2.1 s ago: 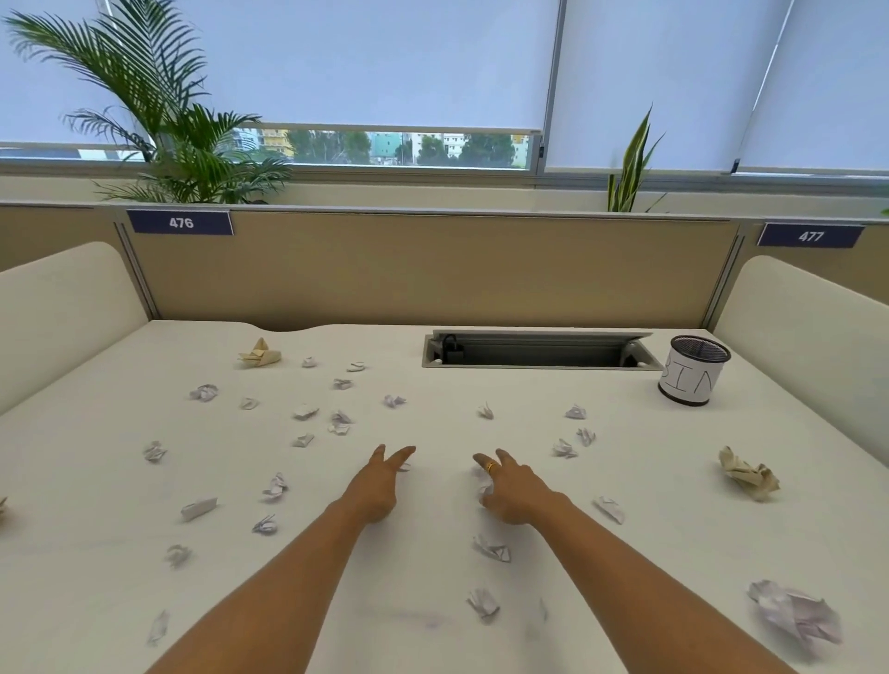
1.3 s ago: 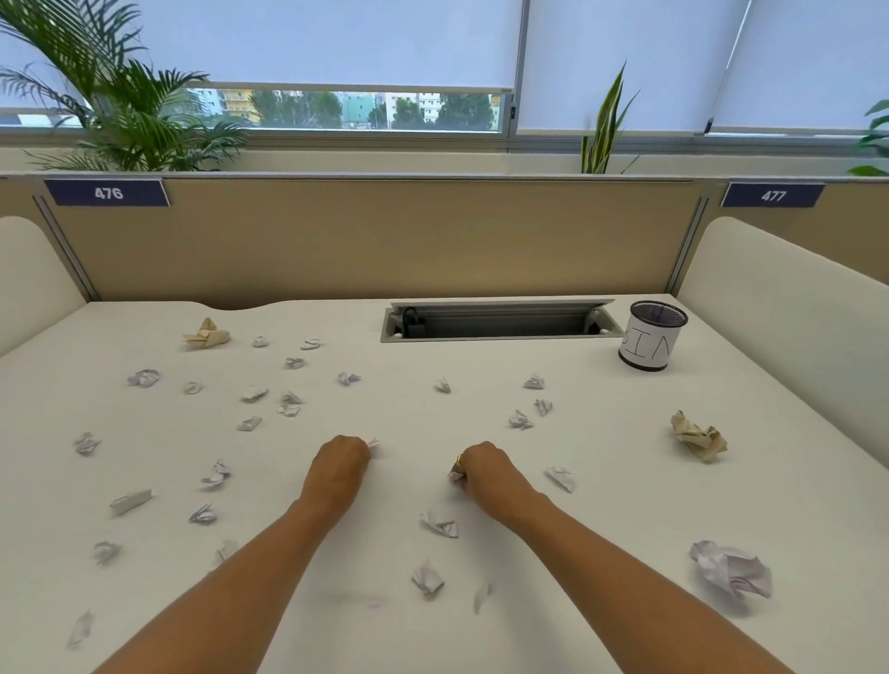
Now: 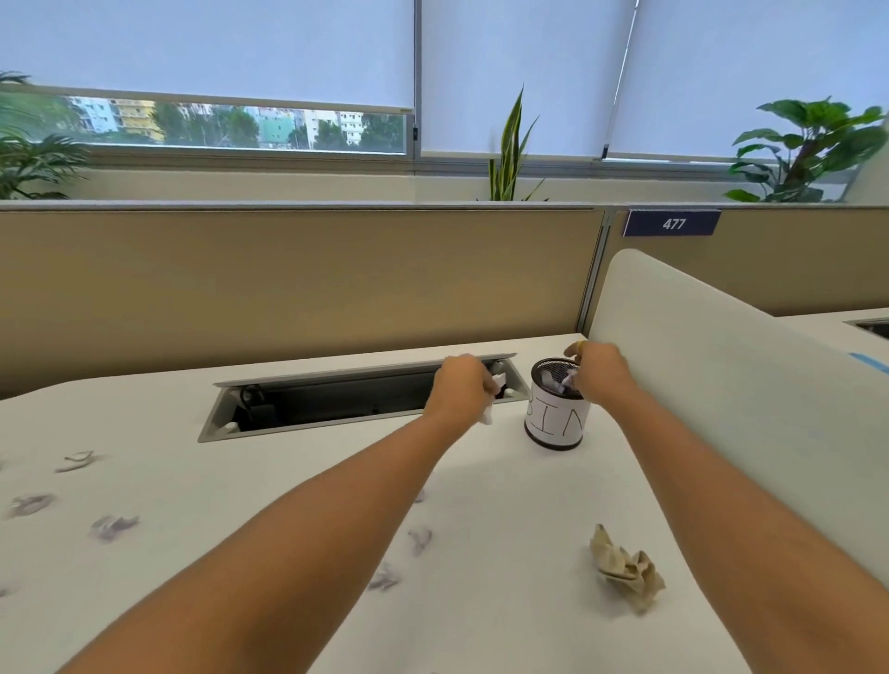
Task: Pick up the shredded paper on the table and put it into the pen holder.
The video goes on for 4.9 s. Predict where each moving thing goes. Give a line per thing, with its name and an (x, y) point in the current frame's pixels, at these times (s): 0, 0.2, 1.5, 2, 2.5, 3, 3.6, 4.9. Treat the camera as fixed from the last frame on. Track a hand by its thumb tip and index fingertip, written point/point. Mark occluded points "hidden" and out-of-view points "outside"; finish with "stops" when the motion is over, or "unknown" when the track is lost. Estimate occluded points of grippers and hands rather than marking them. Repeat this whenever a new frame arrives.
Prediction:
crumpled white paper scraps: (383, 578) (383, 578) (383, 578) (383, 578) (383, 578) (383, 578) (383, 578) (430, 638)
left hand: (480, 391)/(492, 390) (520, 361)/(530, 361) (342, 523)/(354, 506) (337, 544)/(352, 511) (336, 546)/(351, 513) (338, 548)/(351, 515) (336, 550)/(350, 516) outside/(452, 600)
right hand: (568, 376)/(570, 356) (591, 366)/(579, 344) (454, 491)/(437, 486) (414, 540)/(392, 494) (445, 478)/(444, 473) (558, 373)/(548, 371) (554, 383)/(537, 376) (497, 548)/(489, 515)

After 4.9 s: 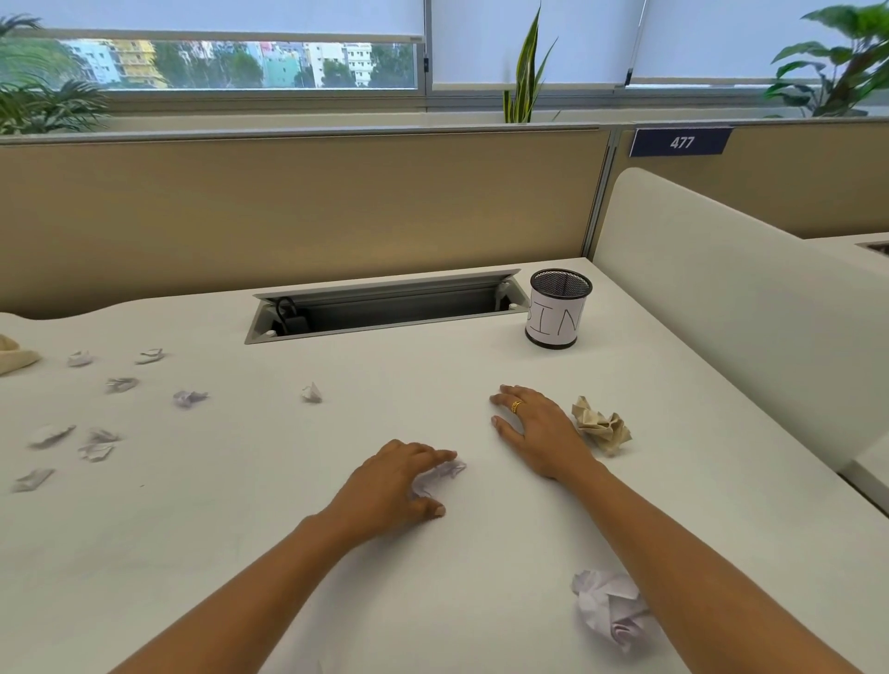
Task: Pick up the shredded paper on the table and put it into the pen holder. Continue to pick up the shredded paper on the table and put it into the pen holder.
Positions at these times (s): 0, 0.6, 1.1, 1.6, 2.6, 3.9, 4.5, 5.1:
crumpled white paper scraps: (440, 474) (456, 473) (504, 337) (562, 281) hidden hidden hidden hidden
crumpled white paper scraps: (190, 399) (190, 399) (190, 399) (190, 399) (190, 399) (178, 399) (319, 393) hidden
left hand: (448, 501)/(457, 445) (448, 478)/(461, 464) (505, 341)/(504, 335) (553, 272)/(557, 263) (280, 408)/(286, 397) (171, 465)/(153, 451) (253, 449)/(240, 428) (310, 440)/(302, 416)
right hand: (495, 416)/(490, 395) (497, 416)/(492, 395) (494, 415)/(489, 393) (494, 415)/(490, 391) (494, 409)/(490, 391) (205, 417)/(173, 395) (322, 392)/(329, 400) (547, 284)/(543, 284)

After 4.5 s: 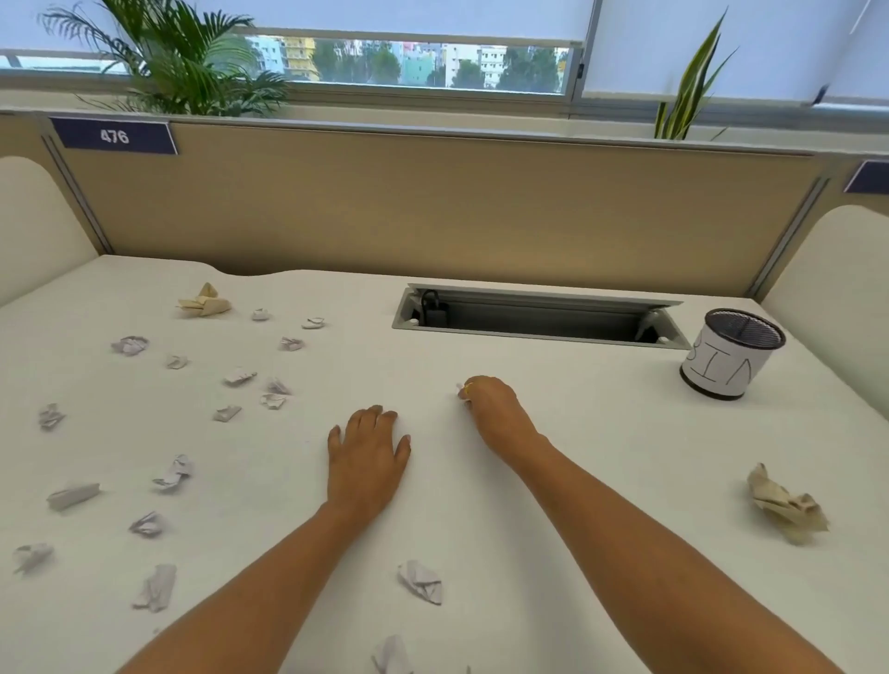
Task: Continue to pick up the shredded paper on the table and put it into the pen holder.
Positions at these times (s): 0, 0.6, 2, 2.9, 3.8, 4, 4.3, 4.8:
crumpled white paper scraps: (421, 581) (421, 581) (421, 581) outside (584, 505) (625, 459) (694, 365) (739, 297)
left hand: (402, 432)/(390, 408) (454, 436)/(445, 410) (388, 502)/(394, 470) (333, 571)/(348, 530) (438, 517)/(444, 494) (486, 492)/(487, 465) (520, 448)/(514, 424) (527, 426)/(514, 409)
right hand: (467, 391)/(468, 399) (736, 327)/(726, 325) (450, 546)/(441, 510) (383, 668)/(410, 649) (573, 463)/(586, 499) (612, 423)/(624, 449) (685, 328)/(692, 349) (729, 290)/(739, 303)

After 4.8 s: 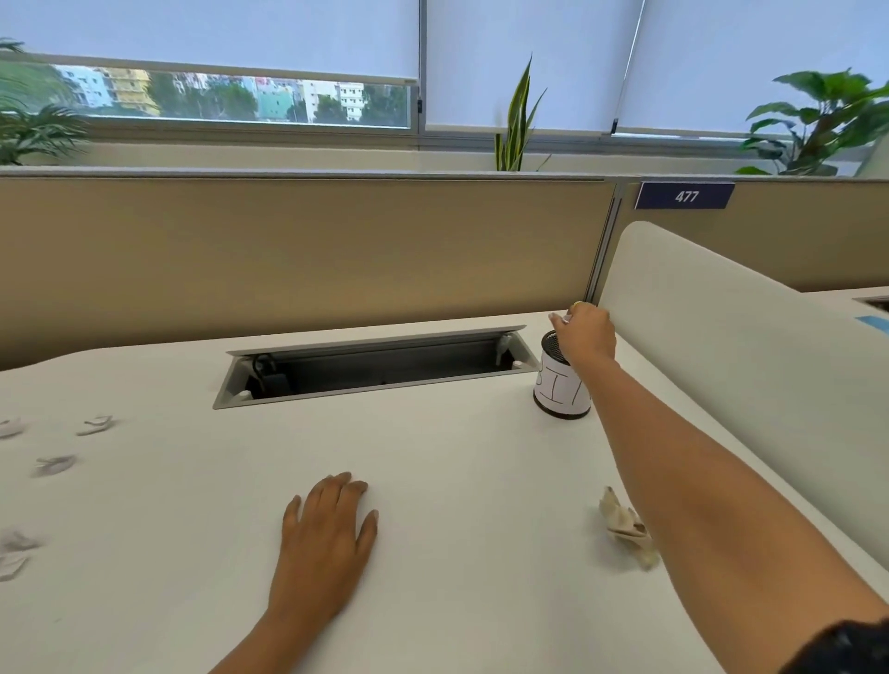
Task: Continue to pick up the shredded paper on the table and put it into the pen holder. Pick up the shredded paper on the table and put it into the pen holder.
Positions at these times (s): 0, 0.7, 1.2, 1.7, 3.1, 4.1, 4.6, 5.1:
crumpled white paper scraps: outside outside outside outside outside (579, 346) hidden hidden
left hand: (368, 513)/(364, 484) (369, 510)/(364, 482) (349, 558)/(343, 513) outside/(214, 660) outside (571, 340)/(577, 340) (566, 342)/(586, 340) (490, 406)/(494, 398)
right hand: (557, 313)/(569, 323) (539, 328)/(543, 341) (429, 504)/(434, 473) (372, 580)/(388, 528) (396, 581)/(408, 531) (449, 529)/(460, 480) unknown

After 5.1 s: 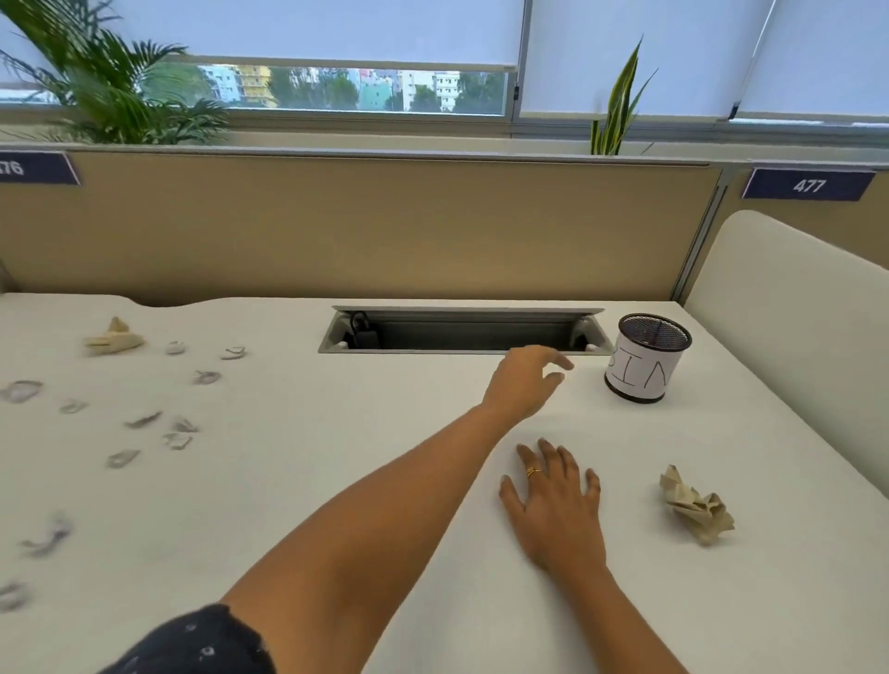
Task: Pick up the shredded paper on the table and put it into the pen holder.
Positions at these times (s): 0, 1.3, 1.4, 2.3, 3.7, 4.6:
crumpled white paper scraps: (36, 559) (36, 559) (36, 559) (14, 590) (428, 494) (666, 326)
crumpled white paper scraps: outside outside outside outside (332, 524) (518, 431)
left hand: (561, 373)/(566, 368) outside outside outside (324, 532)/(323, 521) (512, 424)/(513, 418)
right hand: (474, 470)/(486, 436) (54, 606)/(104, 521) (28, 610)/(79, 512) (25, 576)/(35, 575) (421, 500)/(422, 484) (657, 326)/(670, 320)

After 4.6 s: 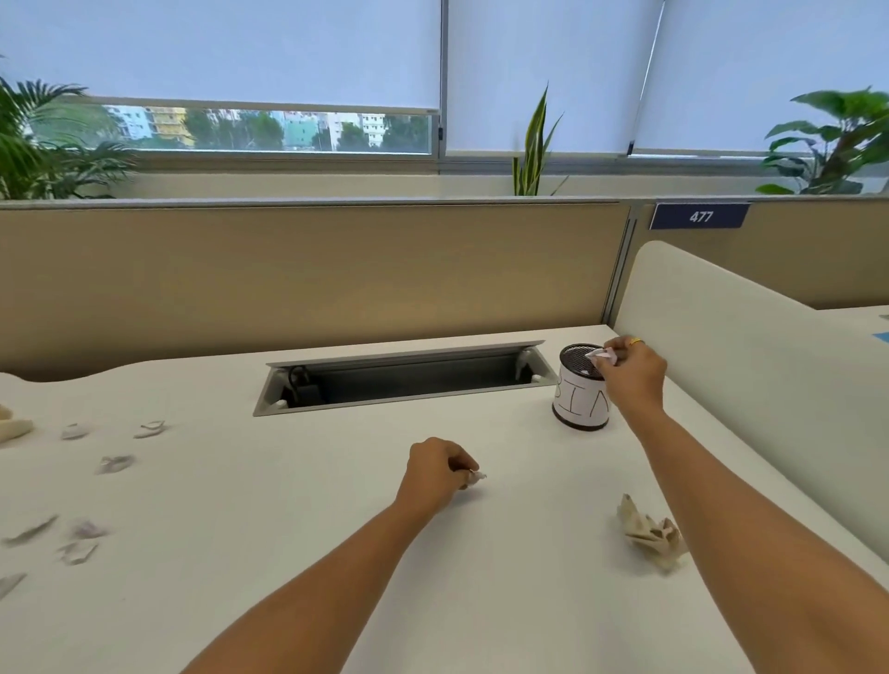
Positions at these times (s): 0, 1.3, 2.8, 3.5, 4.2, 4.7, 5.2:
crumpled white paper scraps: (475, 477) (583, 335) hidden hidden hidden hidden hidden
crumpled white paper scraps: (82, 542) (82, 542) (82, 542) (72, 557) (82, 564) outside (225, 515)
left hand: (469, 472)/(469, 465) (580, 336)/(575, 341) outside outside (2, 635)/outside (5, 632)/outside (122, 579)/(74, 561)
right hand: (594, 357)/(605, 350) (510, 472)/(497, 491) (153, 555)/(161, 521) (82, 560)/(68, 567) (93, 560)/(70, 554) (22, 598)/outside (238, 516)/(233, 512)

